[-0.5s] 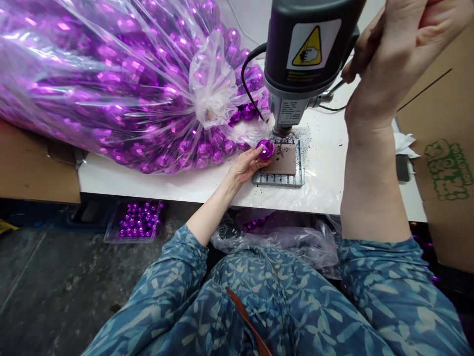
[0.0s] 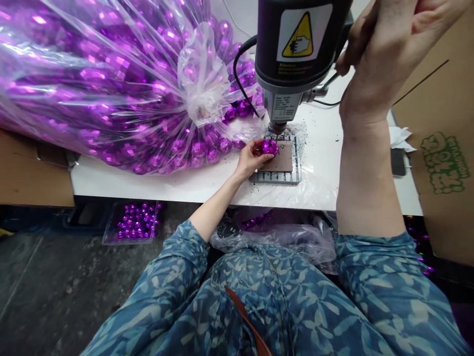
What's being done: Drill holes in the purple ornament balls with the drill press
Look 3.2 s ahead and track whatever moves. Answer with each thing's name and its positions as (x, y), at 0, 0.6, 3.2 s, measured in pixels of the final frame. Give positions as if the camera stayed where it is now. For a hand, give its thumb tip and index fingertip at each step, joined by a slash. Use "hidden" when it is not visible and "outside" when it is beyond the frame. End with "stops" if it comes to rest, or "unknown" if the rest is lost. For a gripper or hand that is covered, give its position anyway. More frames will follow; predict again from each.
left hand: (274, 155)/(265, 141) (282, 159)/(275, 143) (242, 143)/(241, 136)

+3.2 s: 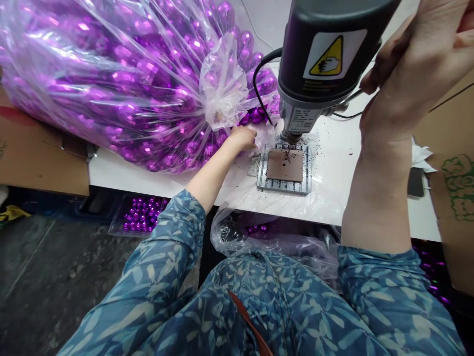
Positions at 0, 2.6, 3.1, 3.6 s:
drill press feed lever: hidden (373, 77) (383, 92) (371, 68)

